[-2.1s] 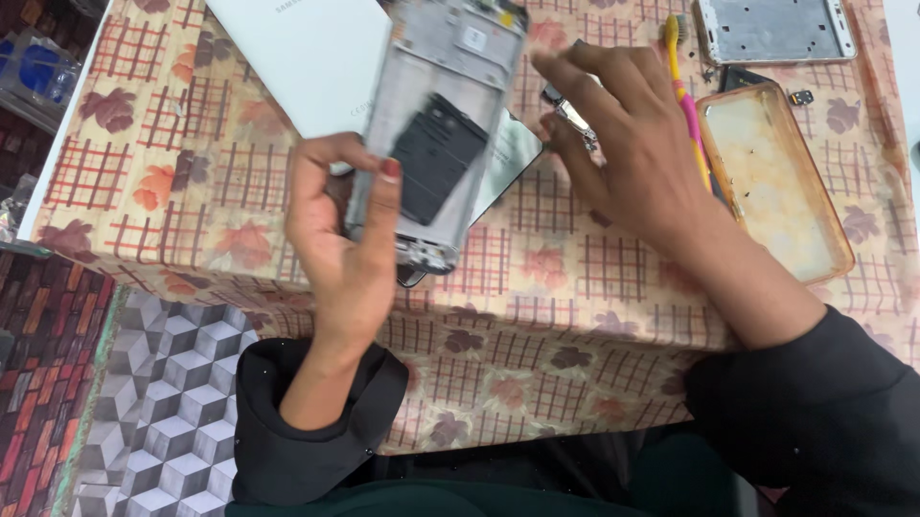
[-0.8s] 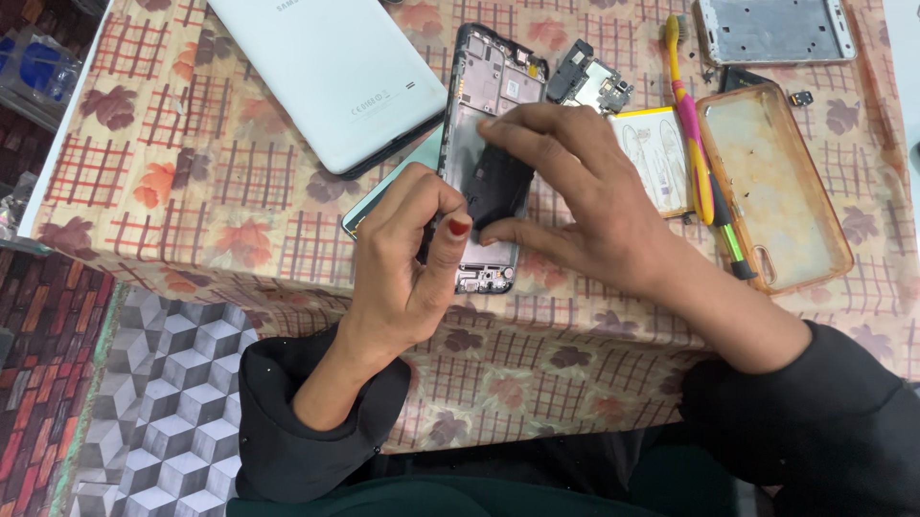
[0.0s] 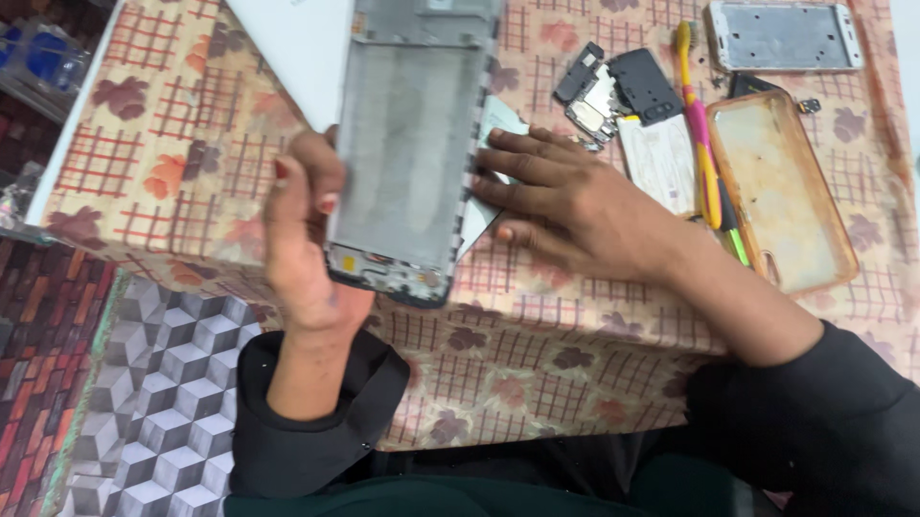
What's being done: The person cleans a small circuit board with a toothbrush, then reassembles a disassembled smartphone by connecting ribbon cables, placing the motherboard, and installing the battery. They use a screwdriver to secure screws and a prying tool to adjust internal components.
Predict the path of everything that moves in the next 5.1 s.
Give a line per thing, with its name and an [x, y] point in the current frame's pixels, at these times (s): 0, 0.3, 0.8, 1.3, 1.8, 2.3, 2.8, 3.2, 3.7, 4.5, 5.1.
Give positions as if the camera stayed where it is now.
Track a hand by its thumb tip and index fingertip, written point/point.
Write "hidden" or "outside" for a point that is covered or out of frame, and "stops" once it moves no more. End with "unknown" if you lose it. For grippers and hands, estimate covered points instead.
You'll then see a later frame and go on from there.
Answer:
grey phone midframe: [413, 122] [499, 142] [569, 167] [651, 103] [711, 91] [744, 89] [734, 116] [739, 119] [707, 132] [693, 214] [745, 251]
phone display panel with ribbon cable: [483, 187] [594, 229] [544, 301] [582, 229] [626, 212] [640, 191] [633, 178] [632, 181] [654, 283] [679, 236] [698, 201]
left hand: [290, 168]/[322, 217] [393, 186]/[414, 234] [525, 192]/[516, 228] [625, 250]/[584, 178] [636, 256]/[631, 195] [661, 234]/[674, 225] [647, 240]/[659, 217] [641, 242]/[643, 238] [624, 247]/[634, 197] [702, 303]/[686, 285] [696, 355]/[716, 329]
right hand: [504, 232]/[481, 188] [621, 237]/[597, 228] [614, 221]/[601, 197] [707, 134]/[693, 54] [787, 103]/[766, 19] [823, 107]/outside [798, 132]/outside [802, 140]/outside [761, 157]/[817, 8] [732, 229]/[731, 106] [808, 228]/[847, 126]

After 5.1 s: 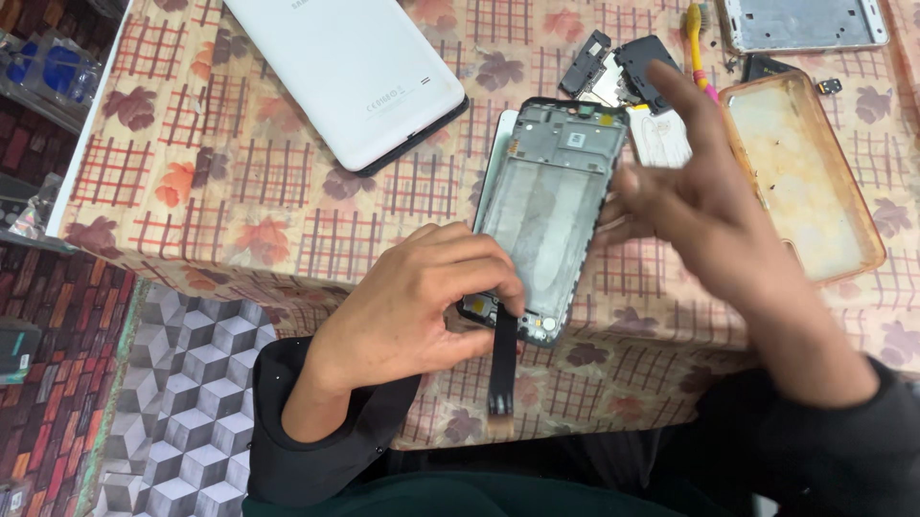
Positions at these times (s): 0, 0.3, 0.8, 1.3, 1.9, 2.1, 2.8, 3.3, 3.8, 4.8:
grey phone midframe: [545, 218] [546, 222] [558, 218] [545, 201] [544, 191] [541, 191] [542, 207] [537, 213] [540, 221] [559, 208]
phone display panel with ribbon cable: [497, 165] [495, 169] [510, 165] [539, 337] [558, 225] [555, 229] [548, 235] [517, 282] [503, 300] [510, 355]
left hand: [491, 333]/[506, 304] [497, 332]/[508, 298] [518, 326]/[532, 290] [524, 332]/[535, 270] [543, 279]/[534, 259] [542, 274]/[530, 251] [534, 289]/[521, 272] [511, 342]/[505, 281] [509, 339]/[518, 277] [504, 323]/[528, 291]
right hand: [615, 191]/[657, 76] [553, 321]/[691, 226] [566, 302]/[601, 263] [585, 299]/[623, 254] [577, 296]/[577, 264] [558, 309]/[572, 265] [554, 323]/[565, 283] [547, 325]/[574, 297] [543, 312]/[610, 243] [545, 328]/[565, 299]

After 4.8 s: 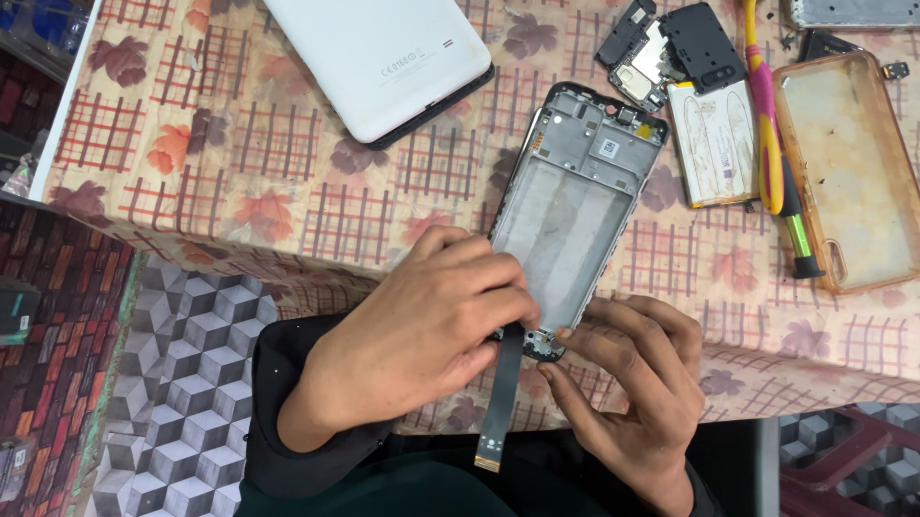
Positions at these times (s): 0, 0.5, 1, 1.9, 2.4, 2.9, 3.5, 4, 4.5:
phone display panel with ribbon cable: [502, 395] [520, 385] [553, 279] hidden hidden [597, 303] [605, 294] [571, 373] [577, 429]
left hand: [497, 358]/[527, 323] [511, 346]/[543, 305] [532, 325]/[534, 304] [536, 321]/[545, 303] [531, 330]/[554, 308] [558, 332]/[563, 293] [528, 376]/[544, 324] [551, 377]/[559, 337] [513, 386]/[577, 334]
right hand: [546, 361]/[572, 332] [554, 348]/[578, 319] [561, 346]/[579, 311] [569, 322]/[572, 299] [578, 335]/[584, 309] [580, 336]/[600, 336] [588, 342]/[594, 321] [602, 337]/[604, 319] [726, 221]/[742, 162]

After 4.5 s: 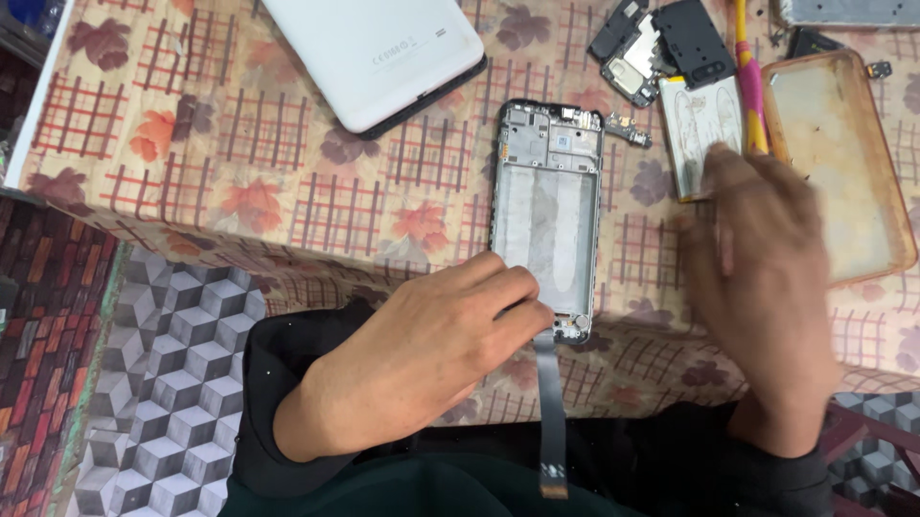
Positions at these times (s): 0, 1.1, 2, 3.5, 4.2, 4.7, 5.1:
phone display panel with ribbon cable: [551, 402] [587, 300] [570, 229] [557, 227] stops
small charging circuit board: [627, 132] [625, 141] [613, 319] [597, 336] [576, 312] [576, 314] [569, 316]
left hand: [491, 363]/[552, 313] [554, 348]/[551, 326] [569, 306]/[541, 285] [562, 324]/[572, 310] [541, 343]/[544, 313] [549, 351]/[544, 325] [542, 348]/[541, 320]
right hand: [694, 206]/[708, 150] [649, 206]/[642, 153] [630, 328]/[632, 319] [573, 368]/[573, 380] [557, 350]/[562, 361] [600, 313]/[607, 315] [600, 327]/[590, 308]

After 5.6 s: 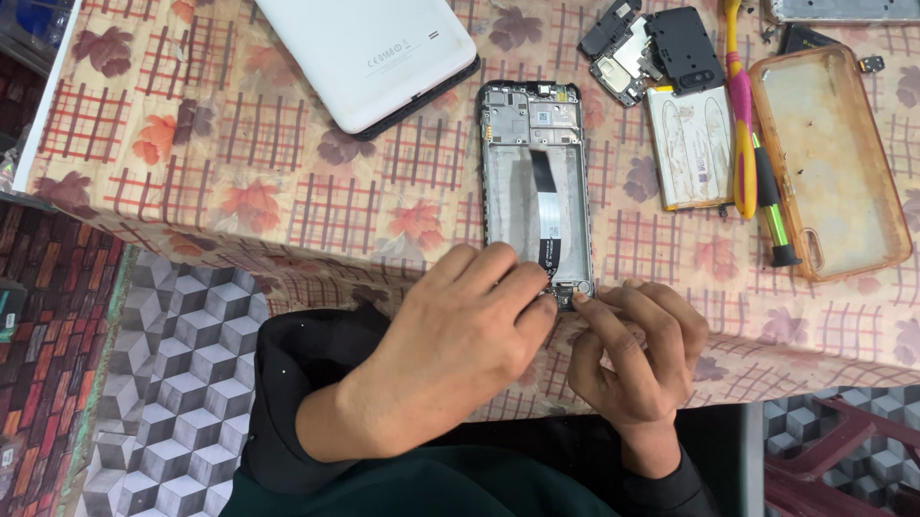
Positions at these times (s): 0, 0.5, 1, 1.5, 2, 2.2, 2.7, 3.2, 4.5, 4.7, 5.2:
grey phone midframe: [536, 195] [538, 194] [538, 196] [539, 195] [542, 193] [538, 193] [532, 196] [528, 204] [542, 225] [529, 262] [509, 257]
small charging circuit board: [565, 296] [576, 297] [577, 299] [575, 298] [586, 300] [576, 298] hidden hidden hidden [520, 453] [514, 437]
left hand: [526, 326]/[537, 304] [541, 319]/[547, 299] [542, 320]/[541, 308] [547, 325]/[538, 318] [549, 318]/[573, 279] [537, 335]/[558, 296] [510, 342]/[534, 312] [510, 342]/[530, 317] [520, 370]/[536, 345] [509, 372]/[514, 362] [491, 383]/[497, 377]
right hand: [609, 315]/[584, 297] [631, 313]/[615, 289] [623, 314]/[604, 295] [615, 316]/[603, 301] [601, 291]/[610, 288] [591, 308]/[600, 295] [491, 406]/[484, 390] [477, 454]/[457, 445] [496, 457]/[487, 437] [499, 410]/[487, 398] [536, 476]/[502, 454]

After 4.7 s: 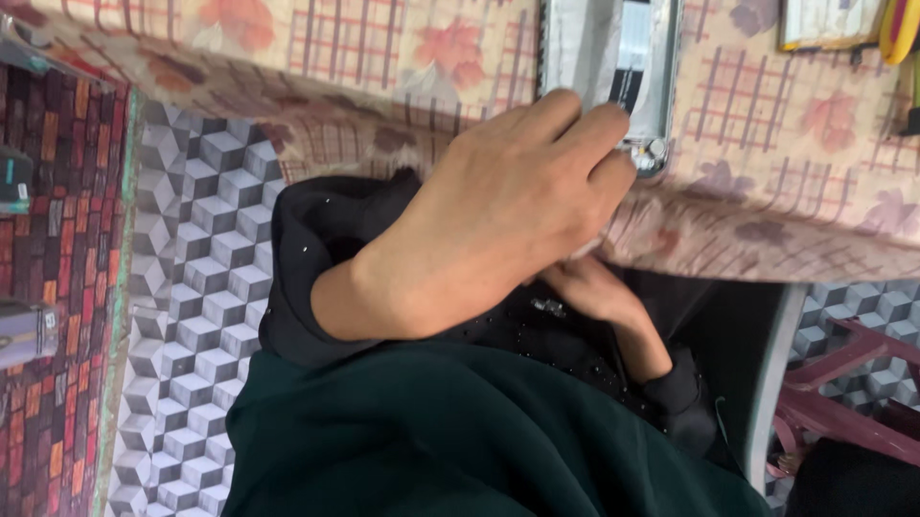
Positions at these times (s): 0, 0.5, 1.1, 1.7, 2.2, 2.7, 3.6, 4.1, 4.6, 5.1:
grey phone midframe: [611, 50] [592, 38] outside outside outside stops
small charging circuit board: [548, 306] [544, 292] [580, 241] [650, 144] [692, 165] [648, 152] [643, 133] [668, 165] [617, 138] [633, 131]
left hand: [569, 184]/[579, 168] [552, 190]/[561, 179] [601, 157]/[618, 127] [590, 155]/[611, 122] [584, 160]/[633, 114] [591, 159]/[616, 128] [593, 172]/[636, 137] [631, 196]/[642, 171] [610, 150]/[596, 136] [598, 166]/[603, 128]
right hand: [532, 266]/[519, 256] [561, 328]/[529, 308] [698, 251]/[717, 238] [694, 150]/[740, 133] [671, 184]/[688, 209] [615, 214]/[644, 223] [581, 206]/[585, 210] [644, 175]/[701, 181] [624, 151]/[660, 141] [629, 144]/[650, 133]

